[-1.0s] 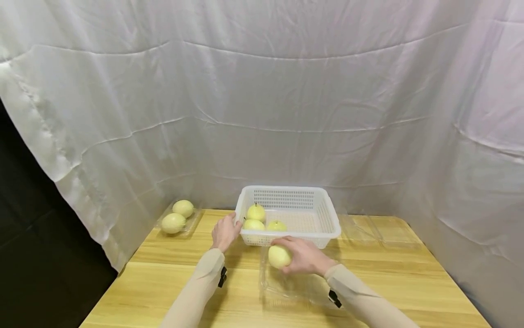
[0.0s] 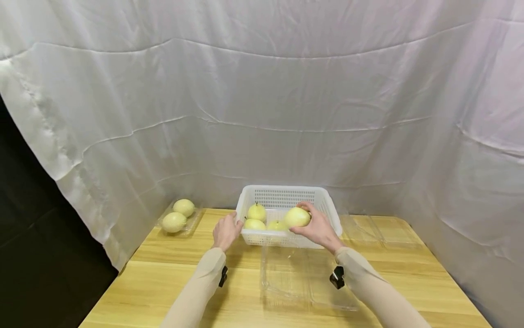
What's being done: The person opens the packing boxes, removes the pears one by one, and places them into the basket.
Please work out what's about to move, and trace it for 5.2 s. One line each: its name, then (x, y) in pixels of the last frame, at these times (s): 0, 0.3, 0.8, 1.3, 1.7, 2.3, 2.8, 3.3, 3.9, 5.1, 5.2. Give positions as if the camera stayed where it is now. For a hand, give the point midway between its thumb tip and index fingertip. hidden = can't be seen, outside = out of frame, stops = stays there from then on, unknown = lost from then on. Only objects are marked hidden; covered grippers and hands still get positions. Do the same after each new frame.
left hand: (239, 215) (239, 216) (239, 215) (239, 216) (240, 216) (239, 215) (239, 215) (239, 215) (239, 216) (242, 229) (243, 228)
right hand: (295, 217) (299, 213) (301, 219) (296, 225) (296, 226) (296, 222) (302, 218) (307, 231) (315, 234) (297, 262) (298, 264)

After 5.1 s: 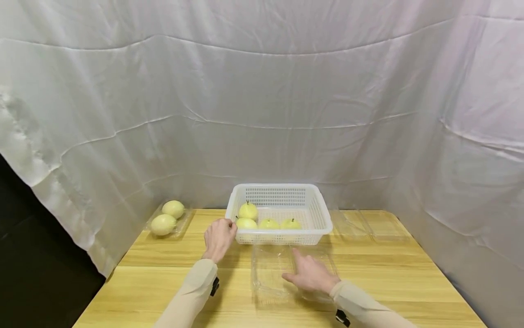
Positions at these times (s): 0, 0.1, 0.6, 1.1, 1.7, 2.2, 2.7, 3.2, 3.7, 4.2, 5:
clear plastic clamshell box: (296, 274) (296, 275) (298, 273) (312, 275) (334, 274) (359, 273) (381, 272) (389, 269) stops
left hand: (234, 229) (234, 229) (235, 228) (234, 228) (235, 227) (235, 227) (235, 228) (235, 228) (235, 228) (237, 225) (210, 227)
right hand: (289, 260) (290, 261) (295, 260) (310, 258) (333, 256) (358, 258) (379, 257) (386, 256) (376, 242) (336, 230) (318, 233)

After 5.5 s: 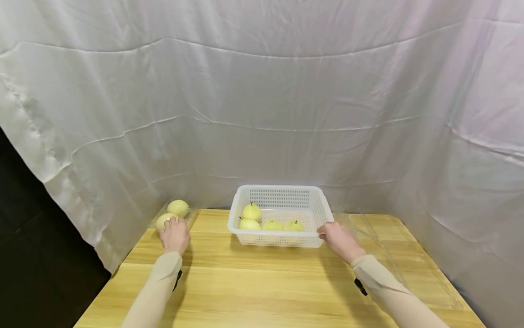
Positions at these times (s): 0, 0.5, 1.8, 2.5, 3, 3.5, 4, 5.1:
clear plastic clamshell box: (174, 219) (174, 219) (183, 229) (198, 250) (214, 261) (233, 269) (256, 270) (280, 272)
yellow pear: (167, 223) (167, 223) (177, 234) (187, 253) (203, 268) (227, 278) (253, 281) (276, 283)
yellow pear: (178, 209) (178, 209) (186, 219) (208, 239) (220, 248) (235, 253) (256, 255) (277, 255)
left hand: (185, 227) (183, 227) (181, 223) (191, 247) (204, 260) (227, 268) (254, 266) (266, 288)
right hand: (321, 236) (320, 236) (321, 236) (315, 236) (294, 250) (285, 264) (273, 271) (267, 282)

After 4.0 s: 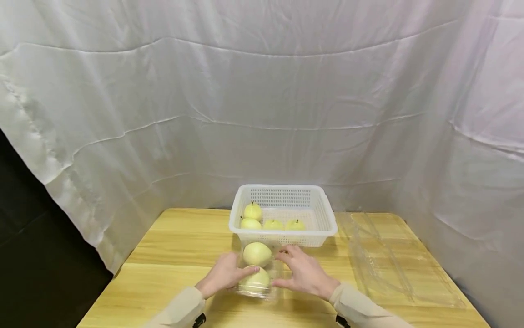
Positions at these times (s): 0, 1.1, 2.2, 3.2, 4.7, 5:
clear plastic clamshell box: (257, 270) (281, 271) (279, 271) (279, 272) (275, 273) (272, 273)
yellow pear: (255, 281) (277, 282) (275, 281) (275, 282) (271, 283) (268, 284)
yellow pear: (257, 254) (278, 255) (275, 255) (275, 255) (271, 256) (268, 256)
left hand: (256, 265) (268, 288) (265, 292) (264, 251) (263, 246) (258, 250)
right hand: (274, 271) (268, 281) (267, 280) stops

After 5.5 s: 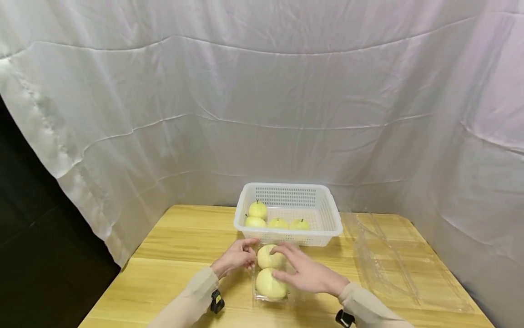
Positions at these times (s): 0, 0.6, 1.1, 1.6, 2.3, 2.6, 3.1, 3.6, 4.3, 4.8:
clear plastic clamshell box: (274, 272) (279, 273) (294, 275) (299, 272) stops
yellow pear: (271, 283) (270, 285) (267, 284) (270, 278) (270, 278) (270, 278) (273, 279) (276, 279) (278, 277) (274, 261)
left hand: (259, 250) (260, 251) (258, 251) (257, 247) (266, 251) (275, 269) (280, 280) (286, 279) (290, 274) (283, 265)
right hand: (273, 262) (294, 250) (326, 262) (334, 268) (324, 254) (321, 240) (321, 235) stops

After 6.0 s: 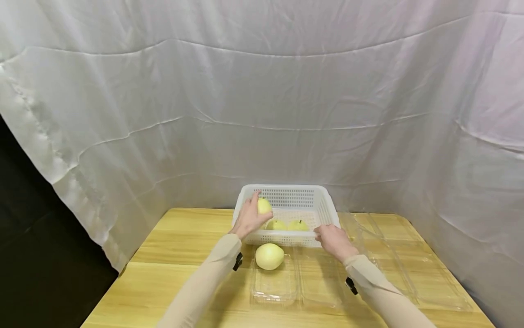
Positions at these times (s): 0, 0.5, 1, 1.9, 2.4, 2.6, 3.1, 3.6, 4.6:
yellow pear: (262, 207) (269, 203) (272, 203) (272, 205) (275, 214) stops
left hand: (267, 201) (279, 202) (283, 203) (282, 206) (277, 212) (277, 212) (278, 214) (276, 214) (253, 220)

